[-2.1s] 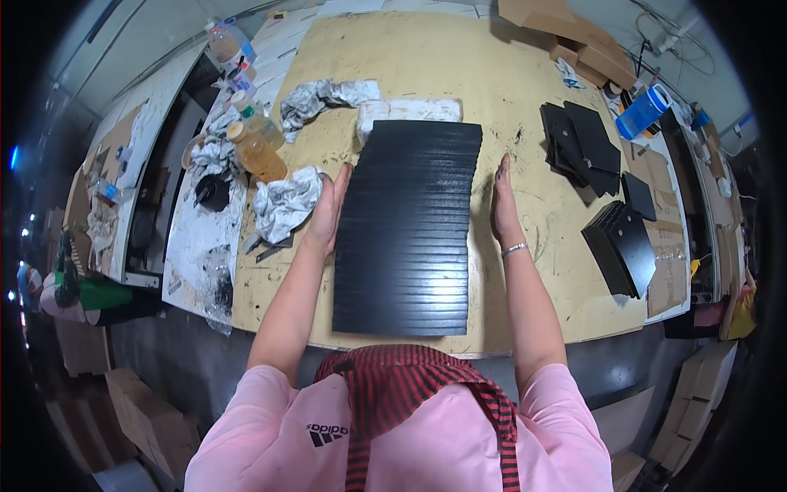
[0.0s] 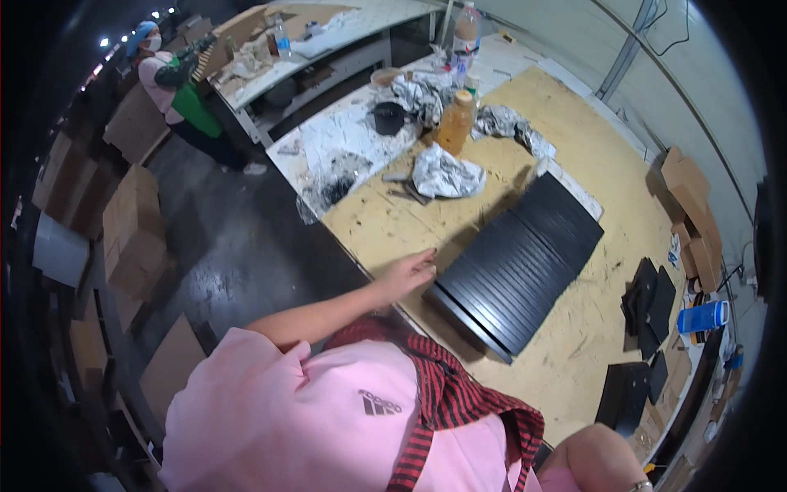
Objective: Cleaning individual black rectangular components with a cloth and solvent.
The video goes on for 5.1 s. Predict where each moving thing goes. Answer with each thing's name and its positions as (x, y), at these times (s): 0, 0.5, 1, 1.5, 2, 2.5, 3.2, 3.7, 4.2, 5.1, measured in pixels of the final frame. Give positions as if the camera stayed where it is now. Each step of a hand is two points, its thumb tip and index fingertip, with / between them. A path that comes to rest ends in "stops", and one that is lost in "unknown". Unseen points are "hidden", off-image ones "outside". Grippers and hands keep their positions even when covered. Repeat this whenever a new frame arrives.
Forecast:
stained white cloth: (448, 173) (448, 173) (454, 173) (484, 144) (489, 157) (525, 144) (475, 195) (419, 244) (404, 192) (422, 156)
bottle of amber solvent: (455, 123) (455, 123) (455, 123) (455, 123) (455, 123) (455, 123) (455, 123) (455, 123) (461, 115) (486, 143)
left hand: (427, 270)/(430, 246) (420, 276)/(422, 256) (432, 179)/(429, 168) (487, 89)/(499, 92) (507, 48)/(525, 59) (545, 60)/(570, 65) (452, 197)/(469, 180) (424, 219)/(439, 217) (392, 168)/(412, 172) (420, 135)/(429, 136)

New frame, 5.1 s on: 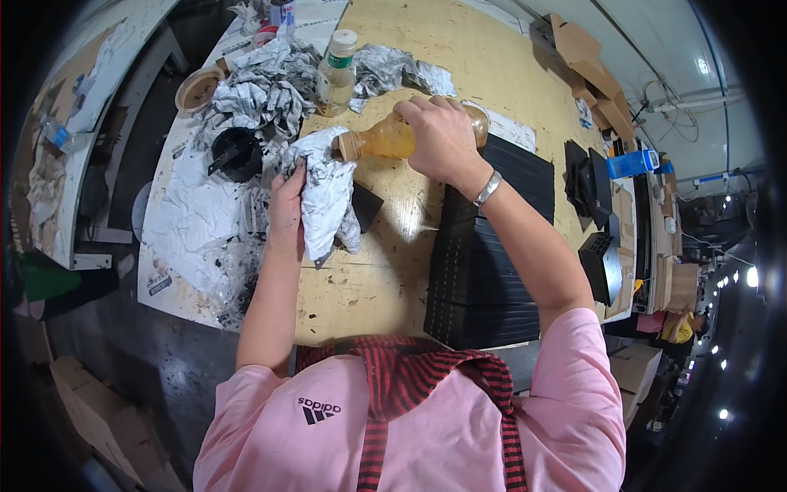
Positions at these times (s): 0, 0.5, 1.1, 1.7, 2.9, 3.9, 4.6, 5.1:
stained white cloth: (325, 191) (327, 188) (317, 207) (489, 233) (472, 280) (498, 265) (477, 223) (510, 184)
bottle of amber solvent: (406, 135) (387, 131) (416, 111) stops
left hand: (303, 162)/(315, 154) (299, 159)/(315, 148) (279, 184)/(310, 168) (504, 296)/(530, 277) (450, 339)/(487, 320) (495, 294)/(523, 277) (487, 234)/(512, 208) (544, 194)/(558, 176)
right hand: (424, 141)/(402, 116) (409, 149)/(400, 112) (443, 134)/(467, 96) (486, 345)/(522, 295) (478, 334)/(513, 280) (468, 331)/(508, 279) (503, 255)/(525, 214) (509, 257)/(523, 218)

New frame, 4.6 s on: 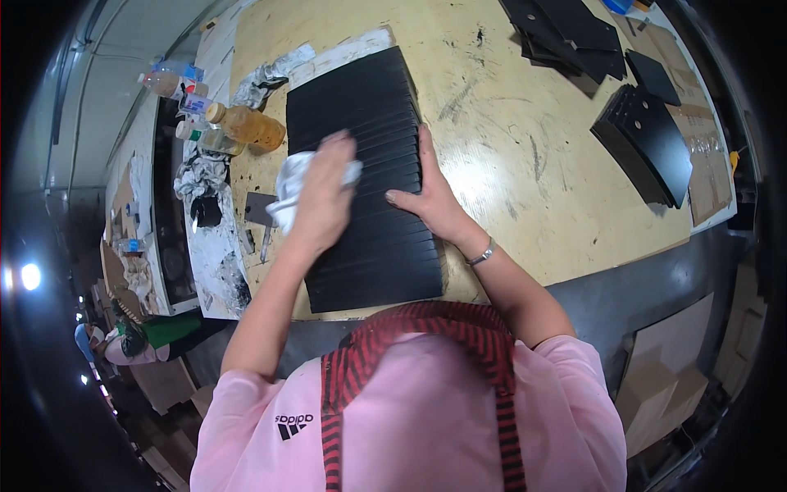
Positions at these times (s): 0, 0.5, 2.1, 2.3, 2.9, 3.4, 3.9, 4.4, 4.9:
stained white cloth: (301, 187) (321, 126) (322, 102) (308, 124) (302, 127) (266, 160) (323, 145) (277, 204) (280, 243)
bottle of amber solvent: (248, 127) (248, 127) (248, 127) (248, 127) (248, 127) (248, 127) (248, 127) (248, 127) (263, 118)
left hand: (348, 184)/(354, 142) (393, 96)/(400, 62) (355, 119)/(369, 91) (326, 142)/(340, 113) (318, 141)/(335, 129) (261, 174)/(275, 157) (358, 170)/(369, 145) (242, 209)/(249, 192) (252, 241)/(259, 224)
right hand: (385, 195)/(422, 127) (395, 195)/(426, 132) (407, 68)/(411, 53) (406, 65)/(413, 50) unknown

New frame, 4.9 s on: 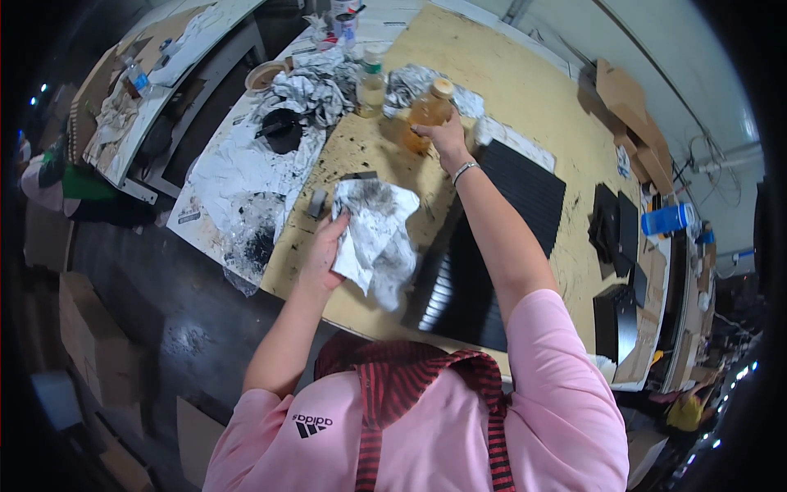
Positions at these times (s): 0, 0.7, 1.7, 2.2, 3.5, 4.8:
stained white cloth: (375, 236) (355, 201) (354, 205) (483, 238) (495, 291) (443, 301)
bottle of amber solvent: (427, 117) (413, 136) (436, 130) stops
left hand: (347, 211)/(362, 201) (323, 173)/(336, 166) (323, 183)/(346, 177) (471, 308)/(503, 294) (478, 345)/(515, 345) (438, 324)/(466, 319)
right hand: (410, 126)/(436, 105) (422, 146)/(402, 131) (431, 144)/(450, 114) (478, 367)/(527, 316) (459, 337)/(500, 297) (453, 338)/(508, 297)

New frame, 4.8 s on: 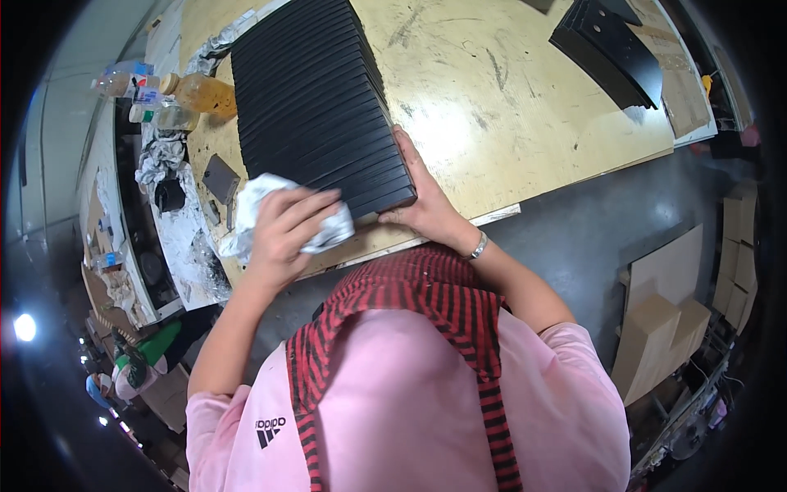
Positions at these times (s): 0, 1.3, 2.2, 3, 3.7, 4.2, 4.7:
stained white cloth: (283, 215) (324, 200) (243, 227) (264, 177) (250, 171) stops
black rectangular panel: (363, 213) (363, 213) (363, 213) (363, 213) (363, 213) (367, 229) (245, 254)
left hand: (314, 233)/(332, 206) (353, 233)/(372, 205) (240, 230)/(243, 194) (292, 204)/(299, 170) (240, 178)/(213, 158) (327, 264)/(329, 249) (261, 269)/(245, 252)
right hand: (376, 221)/(398, 130) (368, 216)/(384, 140) (373, 220)/(396, 133) (389, 220)/(413, 136) (393, 222)/(421, 139) (418, 235)/(436, 182) (305, 223)/(298, 200)

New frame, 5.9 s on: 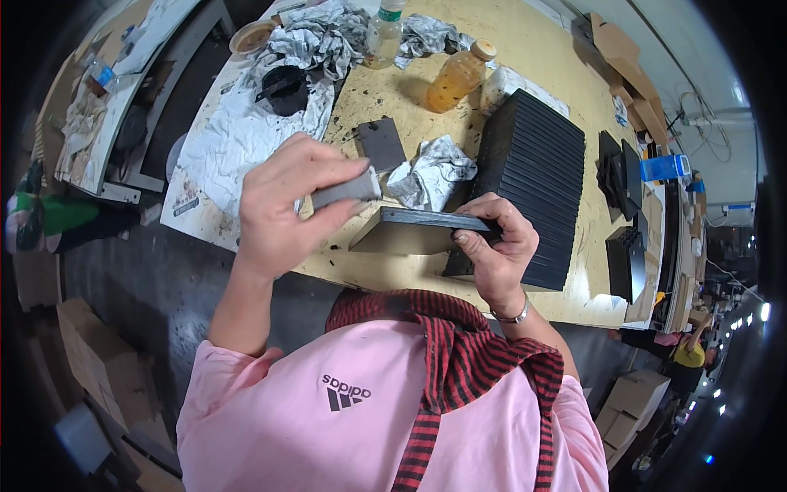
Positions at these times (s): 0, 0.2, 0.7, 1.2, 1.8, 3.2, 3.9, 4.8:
stained white cloth: (432, 173) (432, 173) (432, 173) (432, 173) (432, 173) (519, 233) (462, 170) (452, 160)
black rectangular panel: (424, 230) (424, 227) (425, 227) (557, 294) (510, 302) (501, 287) stops
small gray sanding block: (346, 189) (344, 183) (342, 168) (332, 153) (332, 153) (332, 153) (332, 153) hidden
left hand: (355, 204)/(360, 165) (353, 205)/(361, 172) (353, 184)/(359, 150) (426, 192)/(433, 172) (468, 311)/(457, 292) (482, 254)/(498, 237) (418, 153)/(442, 150) (383, 156)/(376, 141)
right hand: (448, 233)/(464, 221) (445, 229)/(463, 217) (446, 233)/(464, 219) (612, 317)/(616, 297) (524, 306)/(526, 319) (514, 294)/(539, 253) (460, 200)/(467, 170) (497, 146)/(485, 136)

